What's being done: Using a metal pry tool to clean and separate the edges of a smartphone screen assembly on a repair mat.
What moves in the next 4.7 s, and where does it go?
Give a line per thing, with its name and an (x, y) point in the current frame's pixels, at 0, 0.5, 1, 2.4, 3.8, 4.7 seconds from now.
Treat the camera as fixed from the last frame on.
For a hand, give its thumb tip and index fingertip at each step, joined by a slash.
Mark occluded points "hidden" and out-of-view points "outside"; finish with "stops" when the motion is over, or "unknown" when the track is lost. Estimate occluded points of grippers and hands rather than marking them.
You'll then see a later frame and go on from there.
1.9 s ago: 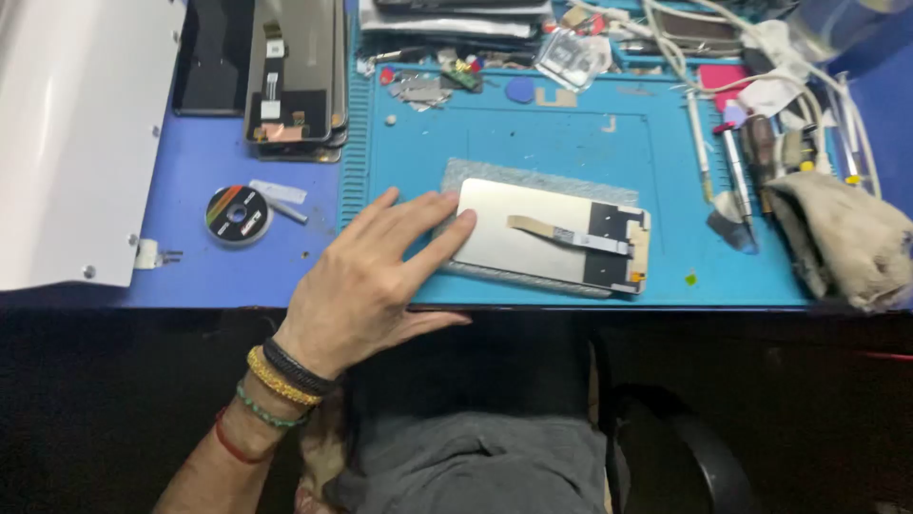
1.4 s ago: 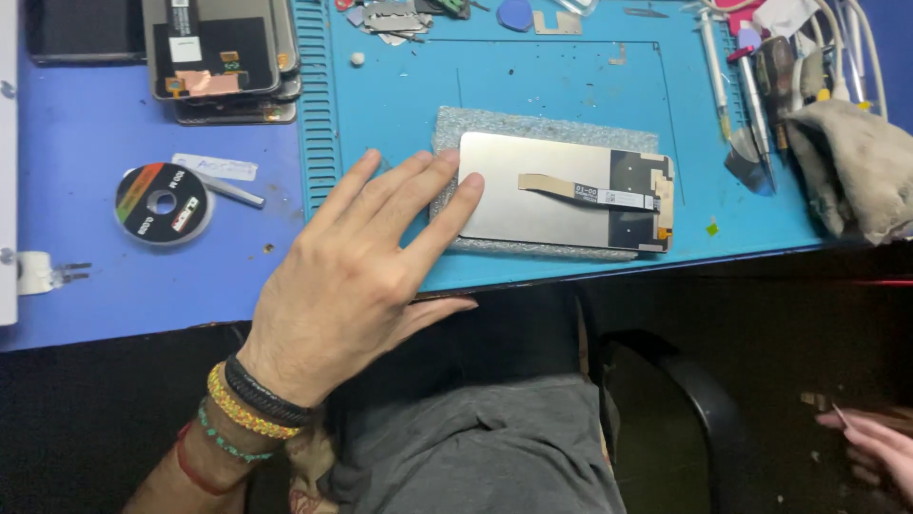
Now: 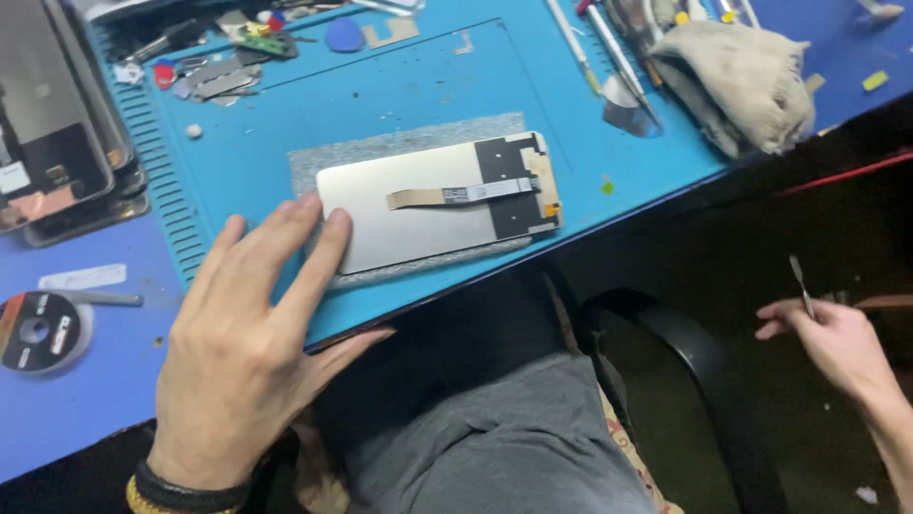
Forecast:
metal pry tool: (806, 296) hidden hidden (815, 229) (732, 288) hidden
left hand: (387, 332)/(339, 218) (384, 330)/(337, 216) (379, 325)/(325, 214) (375, 342)/(335, 218) (384, 332)/(337, 226) (383, 334)/(305, 222)

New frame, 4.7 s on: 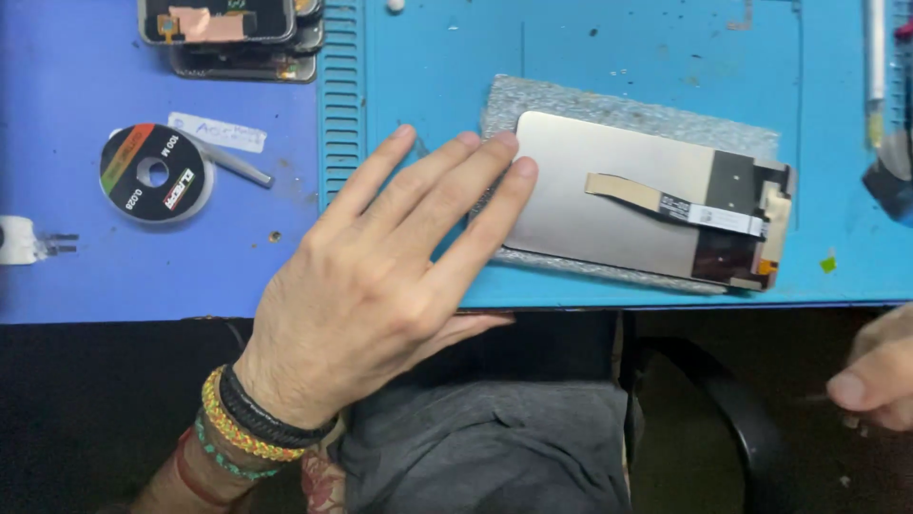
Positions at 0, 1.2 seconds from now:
right hand: (816, 366)/(823, 397) (623, 224)/(634, 230)

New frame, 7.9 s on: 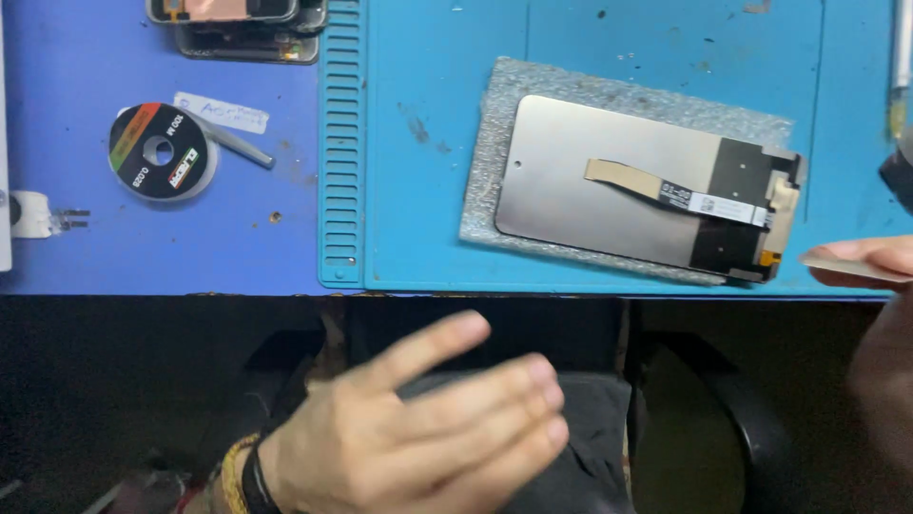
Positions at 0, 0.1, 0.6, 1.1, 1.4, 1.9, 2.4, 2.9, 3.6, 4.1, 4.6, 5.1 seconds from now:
smartphone screen assembly with flex cable: (646, 190) (646, 190) (646, 190) (652, 204) (620, 214) (616, 219) (617, 217) (619, 216) (615, 220) (628, 219) (643, 225) (715, 211)
metal pry tool: hidden (868, 276) outside (886, 248) (892, 219) (860, 222) (863, 203) (874, 188) outside outside (894, 220) (894, 210)
left hand: (521, 441)/(560, 419) (537, 358)/(558, 298) (710, 256)/(681, 185) (803, 252)/(749, 123) (719, 297)/(740, 138) (702, 305)/(705, 151) (712, 294)/(723, 142) (714, 286)/(725, 143) (721, 321)/(745, 142) (785, 297)/(761, 147) (830, 284)/(785, 141) outside/(866, 80)

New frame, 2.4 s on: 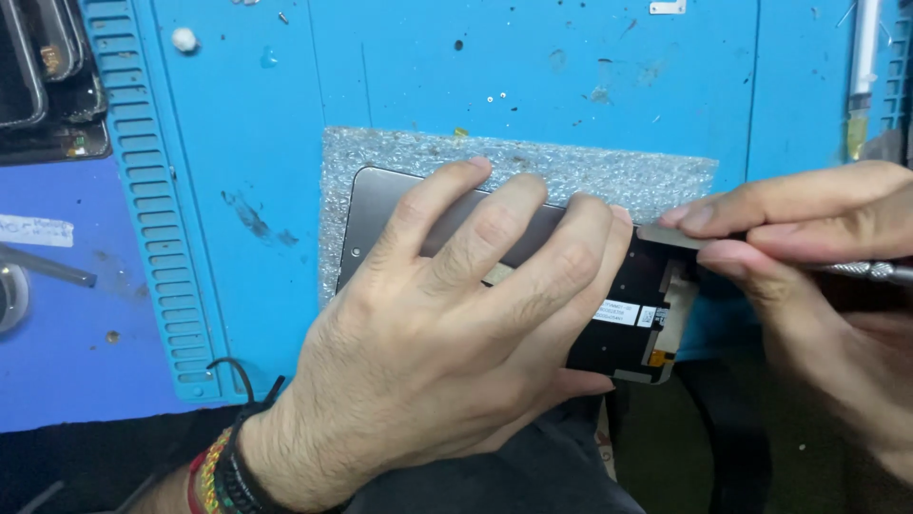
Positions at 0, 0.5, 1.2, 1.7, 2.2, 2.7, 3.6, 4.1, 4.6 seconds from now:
smartphone screen assembly with flex cable: (519, 276) (521, 276) (517, 281) (523, 288) (537, 300) (596, 314) (590, 295) (578, 304) (455, 268)
metal pry tool: (799, 260) (810, 247) outside (873, 238) (848, 259) (842, 257) (787, 248) (786, 246) (768, 350)
left hand: (622, 371)/(609, 217) (622, 366)/(612, 216) (633, 400)/(636, 216) (687, 400)/(661, 214) (741, 385)/(687, 210) (836, 372)/(763, 166) (855, 322)/(718, 150) (819, 326)/(707, 159) (657, 321)/(603, 142)
right hand: (711, 233)/(753, 256) (720, 231)/(760, 241) (833, 203)/(864, 224) (824, 220)/(851, 184) (827, 223)/(744, 230) (869, 229)/(851, 217) (813, 230)/(733, 236) (800, 221)/(801, 227) (684, 298)/(693, 270)

